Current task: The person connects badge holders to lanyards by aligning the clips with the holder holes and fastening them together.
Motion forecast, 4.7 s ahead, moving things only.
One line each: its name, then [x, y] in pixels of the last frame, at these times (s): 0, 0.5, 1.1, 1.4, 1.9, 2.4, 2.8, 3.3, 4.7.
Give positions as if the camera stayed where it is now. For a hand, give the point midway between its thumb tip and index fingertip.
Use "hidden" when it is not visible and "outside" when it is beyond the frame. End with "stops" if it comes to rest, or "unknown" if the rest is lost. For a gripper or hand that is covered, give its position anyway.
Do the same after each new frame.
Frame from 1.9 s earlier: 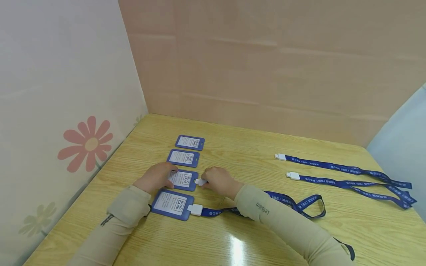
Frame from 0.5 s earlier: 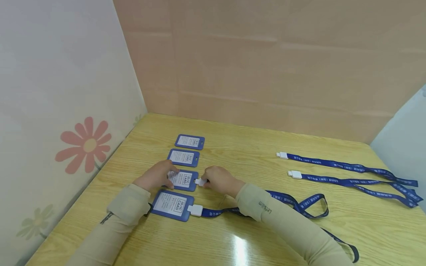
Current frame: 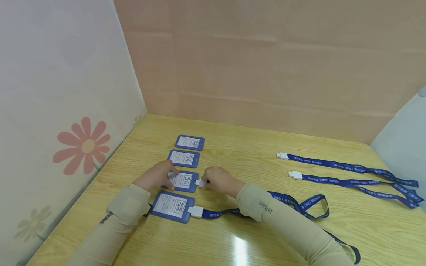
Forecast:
right hand: [205, 189] [205, 189] [205, 189] [205, 189] [205, 189] [204, 188] [204, 188] [219, 177] [300, 179]

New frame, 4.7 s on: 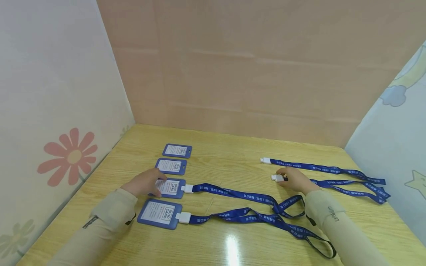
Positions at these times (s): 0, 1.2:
left hand: [164, 191] [168, 168]

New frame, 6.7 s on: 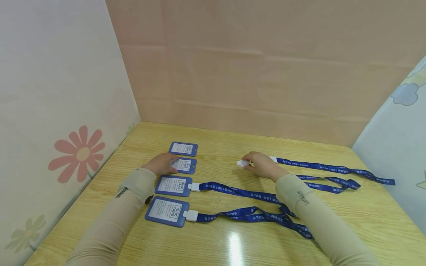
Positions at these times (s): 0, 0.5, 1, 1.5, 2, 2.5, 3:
blue lanyard with white clip: [303, 180] [299, 179] [295, 179] [292, 179] [288, 178] [285, 178] [282, 177]
right hand: [247, 166] [243, 167] [239, 167] [235, 168] [231, 168] [228, 169] [225, 170]

